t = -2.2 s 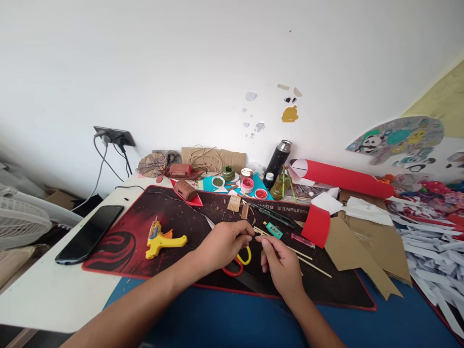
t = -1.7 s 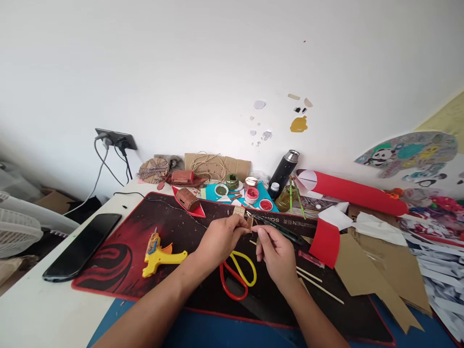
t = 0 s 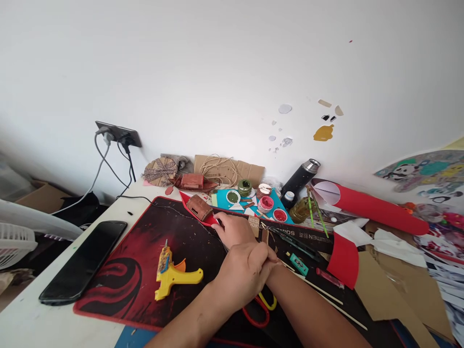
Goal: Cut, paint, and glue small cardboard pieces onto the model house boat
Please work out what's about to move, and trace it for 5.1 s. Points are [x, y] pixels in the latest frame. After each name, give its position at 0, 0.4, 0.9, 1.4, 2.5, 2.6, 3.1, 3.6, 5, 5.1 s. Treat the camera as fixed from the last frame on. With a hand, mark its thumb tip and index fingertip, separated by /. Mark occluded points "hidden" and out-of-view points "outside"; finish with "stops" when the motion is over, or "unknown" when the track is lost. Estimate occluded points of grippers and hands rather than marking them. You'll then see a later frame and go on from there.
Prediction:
red model house boat with brown cabin: [200, 209] [199, 208] [212, 209] [228, 220] [229, 219] [229, 219] [230, 224] stops
short thin wooden stick: hidden hidden hidden hidden hidden hidden hidden [258, 215] [276, 261] [276, 261]
left hand: [273, 257]/[275, 263] [281, 266]/[282, 273] [284, 270]/[282, 275] [288, 275]/[283, 279] [291, 278]/[279, 284] [287, 270]/[282, 276] [277, 263]/[277, 274] [278, 266]/[276, 278] [242, 242]/[236, 236] [243, 244]/[234, 237]
right hand: [213, 226]/[213, 218] [212, 229]/[211, 224] [229, 226]/[224, 223] [246, 238]/[241, 235] [227, 225]/[235, 217] [229, 225]/[235, 215] [231, 230]/[234, 216] [258, 218]/[252, 220] [283, 264]/[273, 268] [283, 264]/[272, 268]

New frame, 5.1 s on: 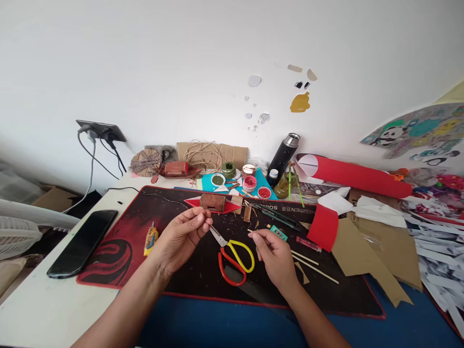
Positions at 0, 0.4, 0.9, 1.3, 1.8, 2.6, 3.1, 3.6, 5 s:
red model house boat with brown cabin: [212, 203] [212, 203] [212, 203] [212, 203] [215, 203] [209, 205] [209, 206] [209, 203] [240, 221]
short thin wooden stick: [249, 231] [245, 232] [238, 228] [236, 229] [237, 233] [243, 237] [244, 239] [241, 234] hidden
left hand: [205, 216]/[203, 212] [190, 214]/[184, 211] [160, 208]/[155, 203] [171, 194]/[175, 194] [209, 220]/[218, 188] [207, 214]/[213, 193] [202, 216]/[200, 187] [204, 213]/[205, 201] [228, 215]/[222, 205]
right hand: [253, 233]/[248, 237] [248, 231]/[244, 237] [240, 227]/[237, 233] [237, 228]/[234, 235] [240, 231]/[236, 238] [245, 236]/[241, 243] [247, 238]/[243, 245] [245, 235]/[240, 238] [258, 224]/[249, 215]

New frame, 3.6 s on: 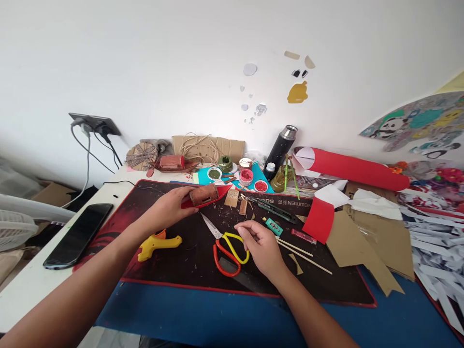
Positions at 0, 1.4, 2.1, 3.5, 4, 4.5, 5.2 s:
red model house boat with brown cabin: [204, 196] [235, 213] [231, 213] [238, 212] [237, 220] [231, 214] [223, 207]
short thin wooden stick: [236, 226] hidden hidden hidden hidden [257, 222] [255, 218]
left hand: [199, 207]/[200, 194] [222, 207]/[217, 198] [218, 204]/[209, 190] [212, 195]/[215, 193] [229, 234]/[239, 205] unknown
right hand: [239, 227]/[234, 230] [252, 217]/[244, 209] [258, 214]/[245, 209] [260, 212]/[249, 216] [257, 214]/[249, 219] [264, 213]/[253, 218] [260, 216]/[249, 222]

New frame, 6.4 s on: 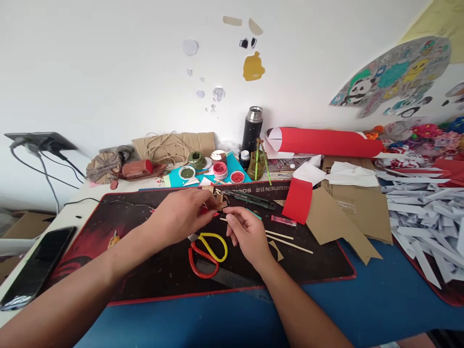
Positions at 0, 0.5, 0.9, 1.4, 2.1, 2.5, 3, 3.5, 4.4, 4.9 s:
small brown cardboard strip: [218, 206] [215, 216] [215, 221] [216, 220] [216, 220] [217, 220] [217, 221] [220, 226] [218, 219] [217, 222]
left hand: [213, 209]/[210, 208] [216, 222]/[215, 219] [219, 222]/[220, 222] [217, 222]/[219, 222] [218, 221]/[217, 215] [217, 222]/[218, 221] [216, 221]/[217, 221] [216, 232]/[213, 235] [213, 224]/[208, 230] [213, 222]/[207, 227]
right hand: [227, 213]/[222, 213] [226, 215]/[222, 215] [225, 216]/[222, 218] [225, 216]/[221, 217] [225, 216]/[224, 220] [223, 218]/[222, 222] [223, 218]/[222, 222] [226, 215]/[228, 226] stops

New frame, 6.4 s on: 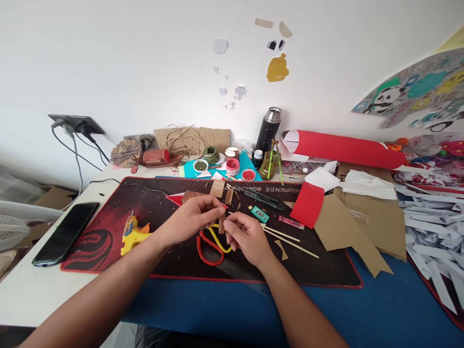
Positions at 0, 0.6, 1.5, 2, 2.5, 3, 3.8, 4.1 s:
small brown cardboard strip: [222, 220] [226, 213] [226, 219] [218, 217] [216, 220] [215, 225] [85, 206] [63, 220]
left hand: [230, 209]/[222, 218] [227, 223]/[220, 226] [228, 222]/[221, 229] [221, 219]/[212, 216] [216, 215]/[209, 216] [215, 218]/[208, 219] [83, 209]/[74, 207] [61, 222]/[56, 221]
right hand: [222, 220]/[225, 231] [226, 215]/[226, 225] [231, 212]/[228, 218] [225, 219]/[223, 219] [221, 224]/[217, 216] [218, 230]/[212, 223] [144, 258]/[151, 231] [132, 258]/[140, 225]

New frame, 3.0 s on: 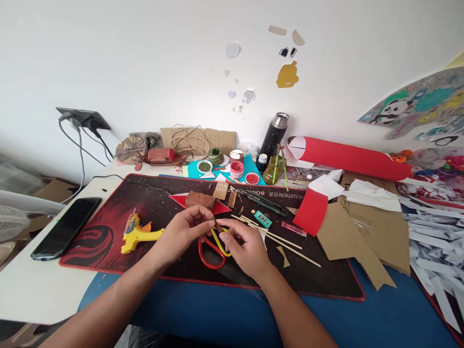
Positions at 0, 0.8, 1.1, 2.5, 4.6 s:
small brown cardboard strip: [218, 227] [89, 202] [66, 215] [191, 226] [212, 228]
left hand: [219, 221]/[210, 221] [88, 205]/[78, 202] [64, 217]/[58, 215] [184, 228]/[179, 228] unknown
right hand: [220, 232]/[214, 225] [144, 257]/[152, 230] [132, 256]/[141, 224] [194, 229]/[198, 236] [213, 222]/[218, 232]

